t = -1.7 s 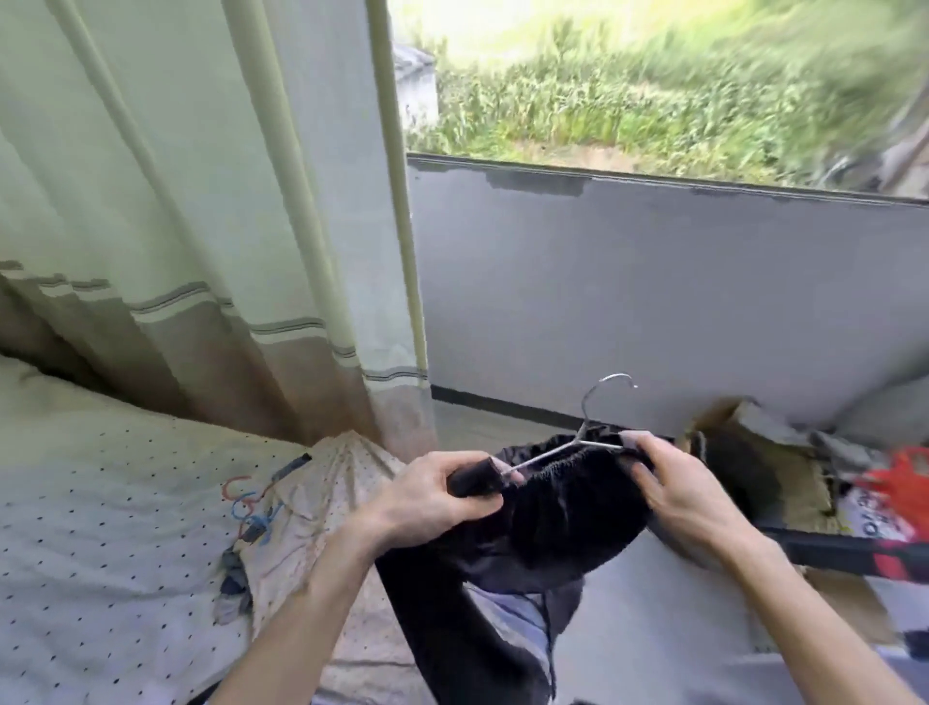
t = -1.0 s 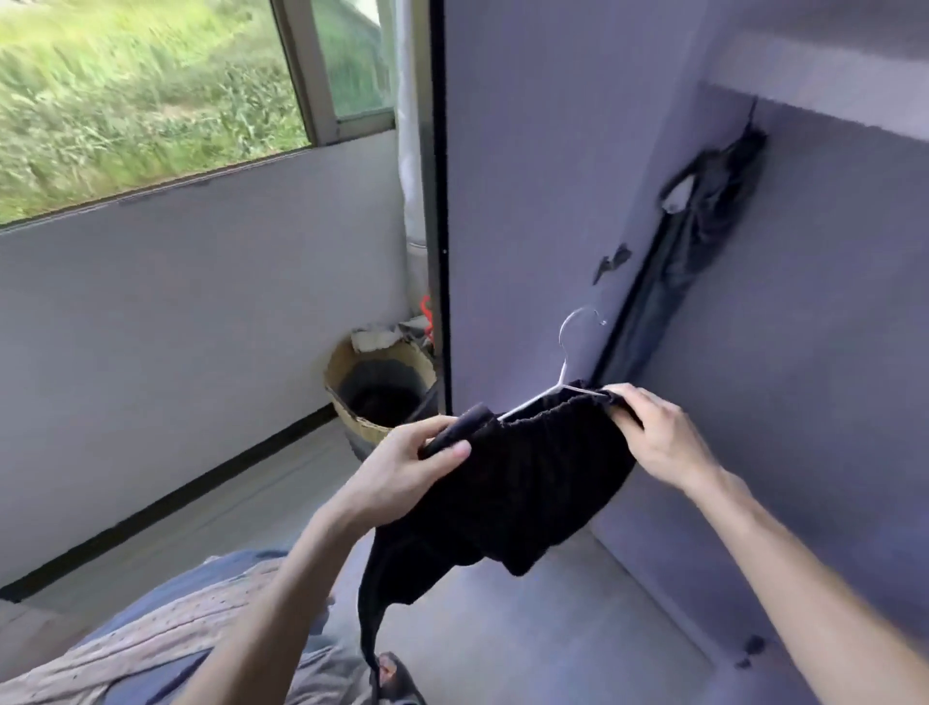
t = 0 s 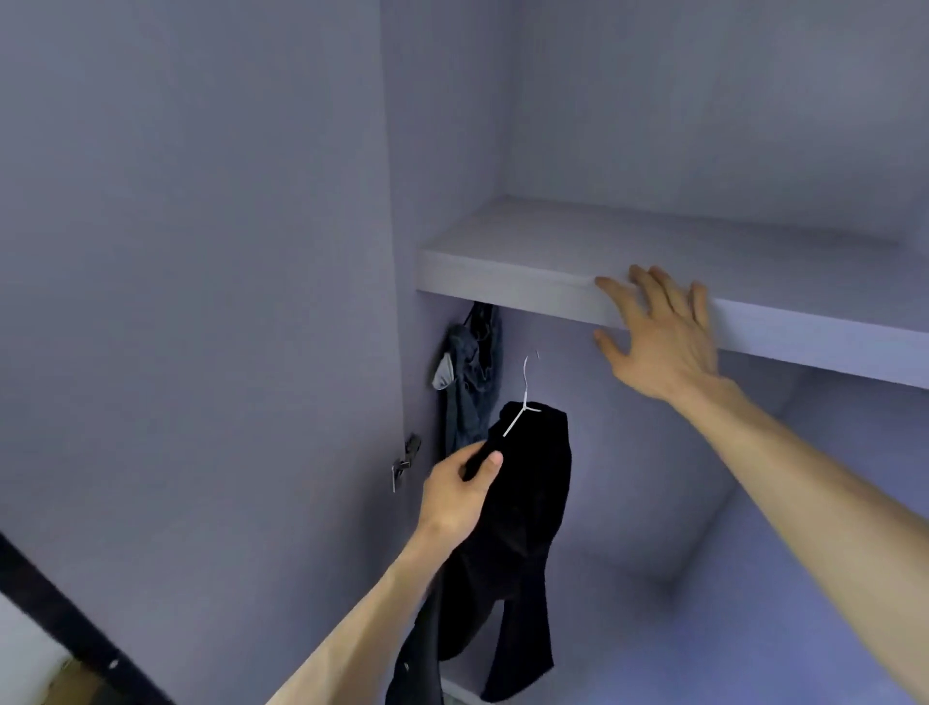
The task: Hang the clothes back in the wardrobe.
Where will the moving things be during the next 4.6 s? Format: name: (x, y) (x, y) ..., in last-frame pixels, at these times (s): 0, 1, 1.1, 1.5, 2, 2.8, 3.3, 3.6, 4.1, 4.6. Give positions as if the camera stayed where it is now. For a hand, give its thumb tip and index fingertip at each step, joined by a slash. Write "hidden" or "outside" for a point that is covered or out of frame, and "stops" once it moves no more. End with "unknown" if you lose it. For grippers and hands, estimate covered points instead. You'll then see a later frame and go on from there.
black trousers on a hanger: (515, 523) (528, 394) (528, 394) (501, 409) (499, 420) (506, 397) stops
left hand: (499, 453)/(498, 438) (511, 332)/(502, 321) (509, 335)/(500, 324) (473, 338)/(467, 328) (476, 386)/(467, 363) outside/(337, 662) unknown
right hand: (602, 332)/(609, 278) (596, 293)/(625, 255) (596, 292)/(624, 256) (596, 298)/(622, 265) (597, 301)/(620, 269) (493, 628)/(470, 596) outside unknown

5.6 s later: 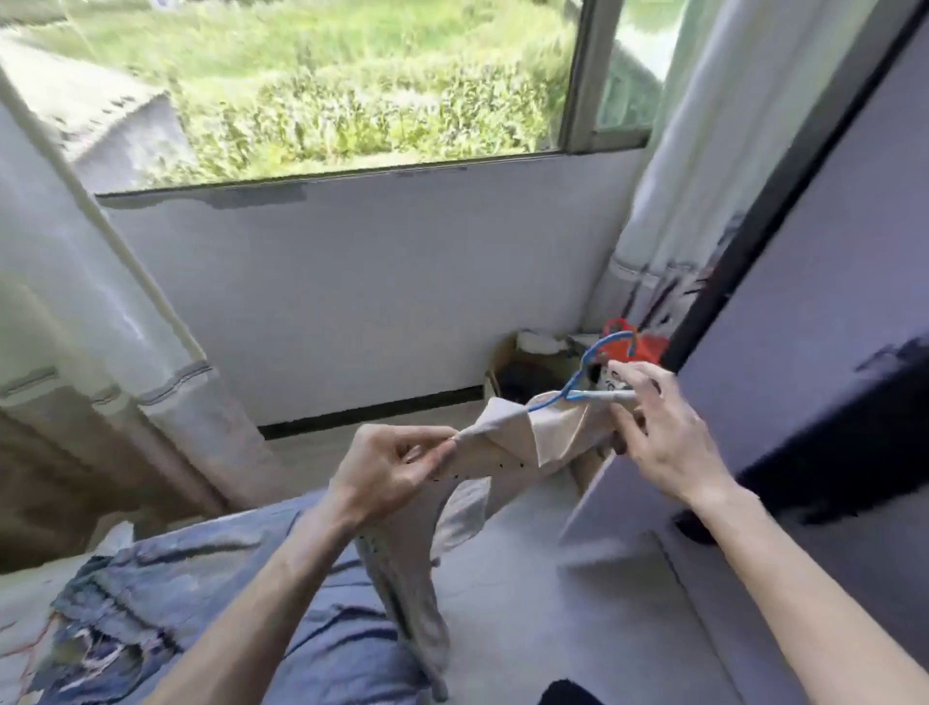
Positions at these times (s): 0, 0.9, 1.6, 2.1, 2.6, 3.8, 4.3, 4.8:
cream polka-dot blouse on a hanger: (457, 480) outside outside outside outside outside outside outside
left hand: (455, 441)/(466, 430) outside outside outside outside outside (914, 430)/(921, 396) (461, 636)/(437, 595)
right hand: (615, 409)/(608, 369) outside outside outside outside outside outside (651, 591)/(633, 550)

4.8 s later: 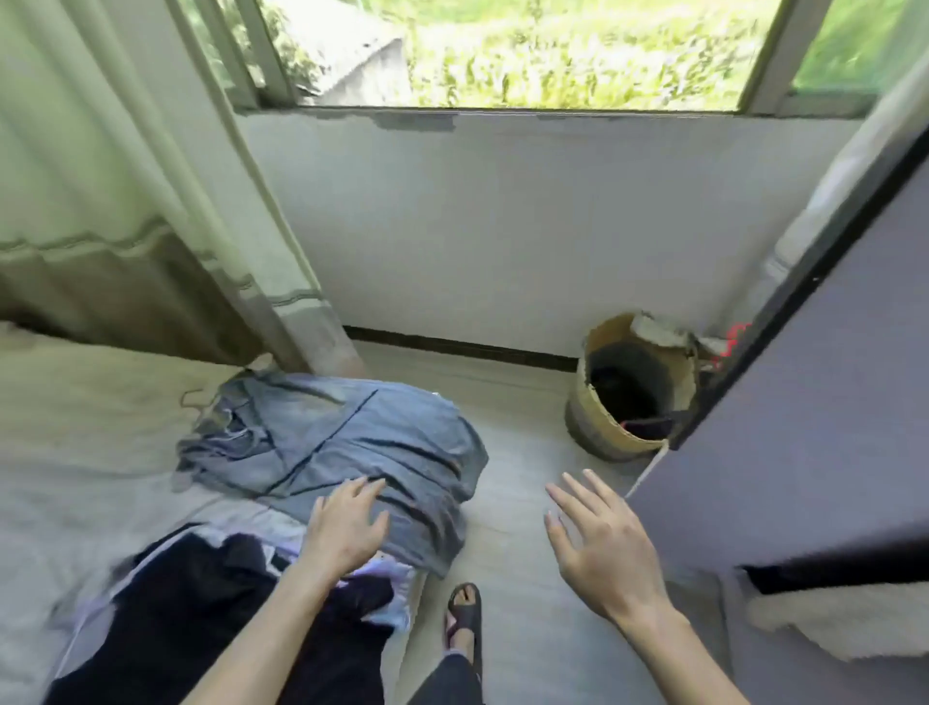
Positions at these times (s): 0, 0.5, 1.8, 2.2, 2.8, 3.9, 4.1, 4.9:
light blue jeans on a pink hanger: (356, 451) (356, 451) (326, 473) (308, 452) (454, 454) (657, 578) (680, 579) (661, 606)
left hand: (386, 512)/(382, 480) (177, 580)/(167, 560) (127, 433)/(126, 446) (129, 364)/(137, 371) (402, 353)/(404, 350) (822, 505)/(768, 493) (844, 491)/(788, 480) (900, 555)/(903, 537)
right hand: (544, 516)/(546, 482) (279, 494)/(280, 467) (262, 472)/(279, 458) (276, 358)/(308, 337) (581, 347)/(588, 355) outside outside outside

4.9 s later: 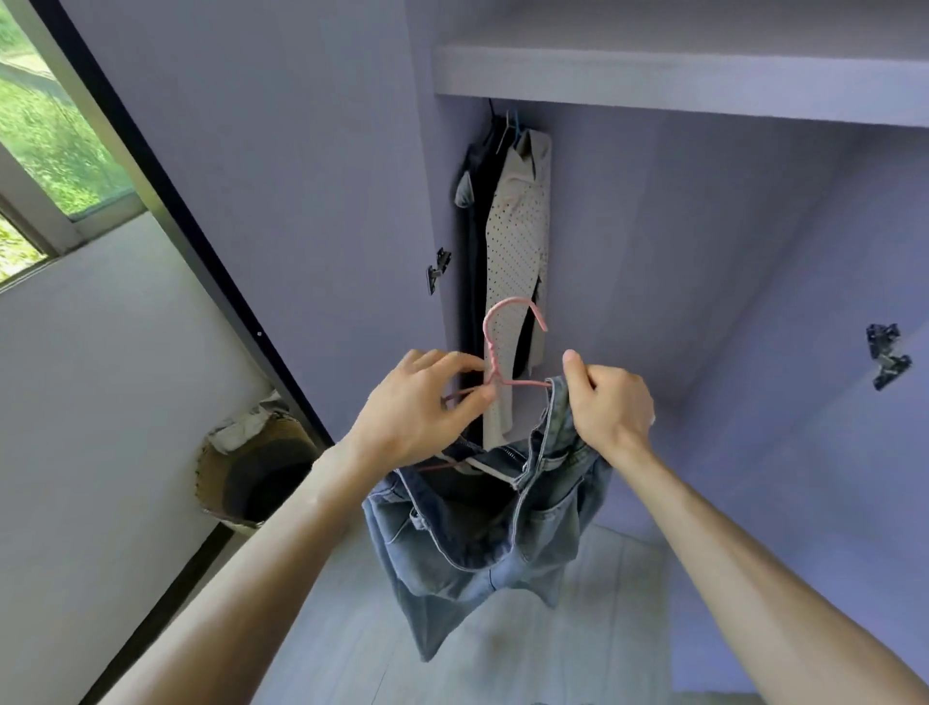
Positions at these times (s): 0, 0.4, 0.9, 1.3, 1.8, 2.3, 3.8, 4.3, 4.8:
light blue jeans on a pink hanger: (486, 523) (537, 490) (643, 358) (665, 228) (605, 162) (599, 147) (566, 179) (578, 264) (578, 264)
left hand: (491, 387)/(483, 375) (478, 423)/(477, 391) (546, 328)/(547, 304) (575, 275)/(567, 260) (567, 185)/(559, 172) (575, 151)/(572, 138) (521, 218)/(527, 177) (478, 293)/(474, 271) (369, 629)/(333, 628)
right hand: (573, 350)/(599, 406) (628, 323)/(642, 379) (639, 243)/(637, 250) (689, 87)/(705, 41) (671, 86)/(676, 41) (669, 84)/(677, 35) (668, 93)/(677, 47) (552, 262)/(547, 246) (431, 487)/(404, 487)

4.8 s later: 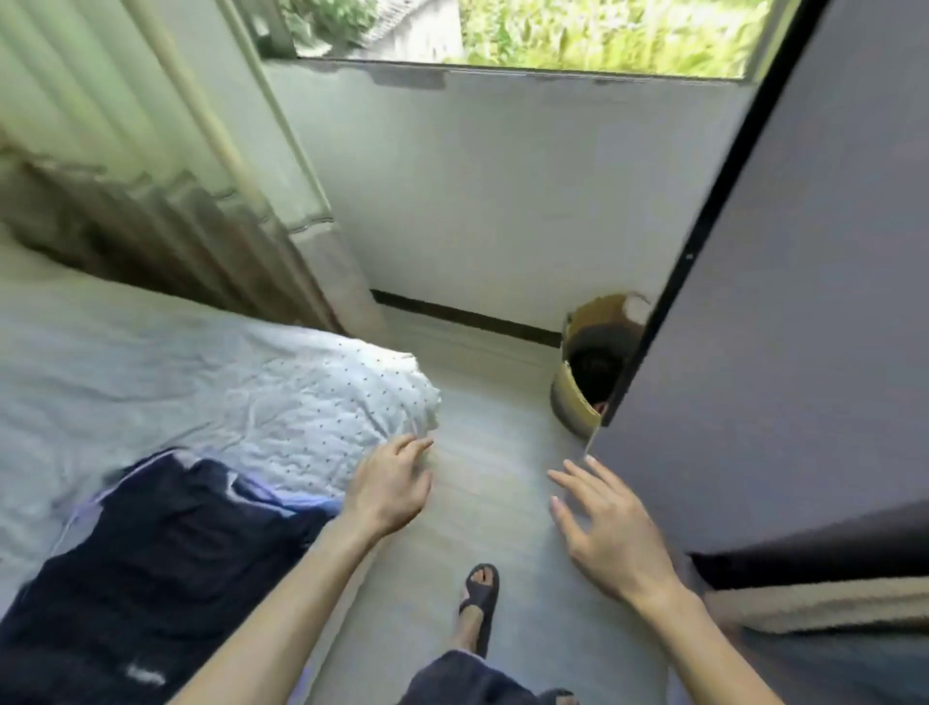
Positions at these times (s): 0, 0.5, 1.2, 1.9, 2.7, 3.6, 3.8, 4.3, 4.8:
plain black long-sleeve top on a hanger: (152, 581) (152, 581) (152, 581) (152, 581) (17, 601) (470, 571) (569, 624) outside outside
left hand: (428, 464)/(430, 436) (47, 682)/(33, 651) outside outside outside (394, 465)/(407, 456) (523, 478)/(529, 480) (728, 572)/(727, 571) outside
right hand: (553, 492)/(548, 461) (199, 565)/(187, 539) (38, 578)/(40, 559) (104, 581)/(109, 543) (71, 450)/(78, 440) (668, 646)/(668, 635) outside outside unknown

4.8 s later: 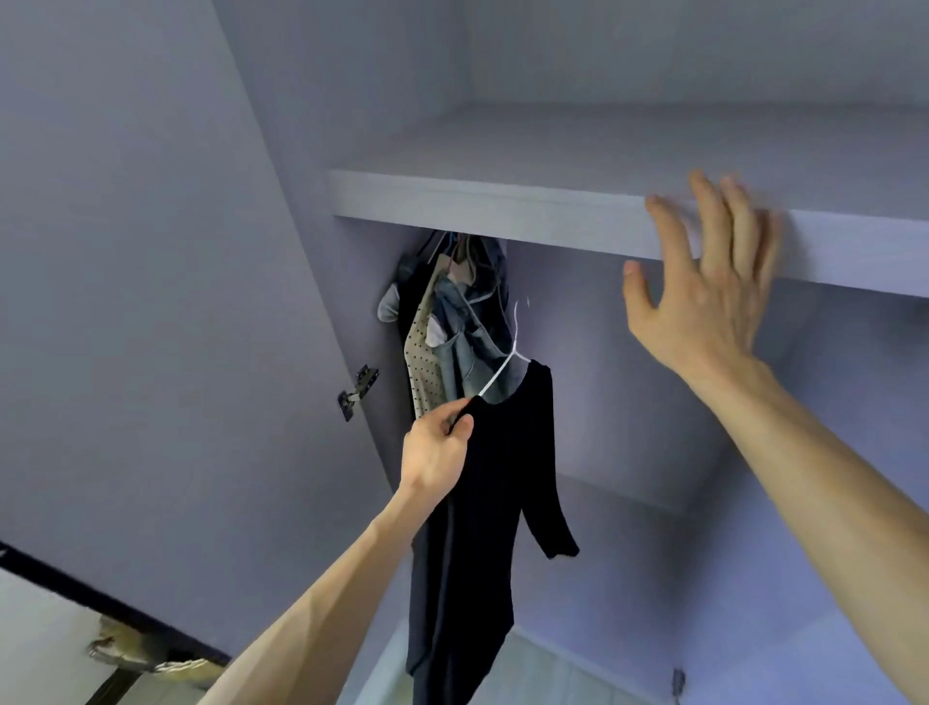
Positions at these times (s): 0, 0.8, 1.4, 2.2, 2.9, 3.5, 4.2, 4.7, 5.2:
plain black long-sleeve top on a hanger: (486, 509) (523, 351) (493, 364) (505, 350) hidden hidden hidden hidden hidden
left hand: (465, 415)/(473, 394) (508, 281)/(507, 264) (451, 287)/(446, 269) (401, 431)/(395, 399) unknown
right hand: (640, 262)/(659, 206) (634, 216)/(656, 166) (635, 227)/(656, 181) (557, 347)/(557, 311) outside unknown

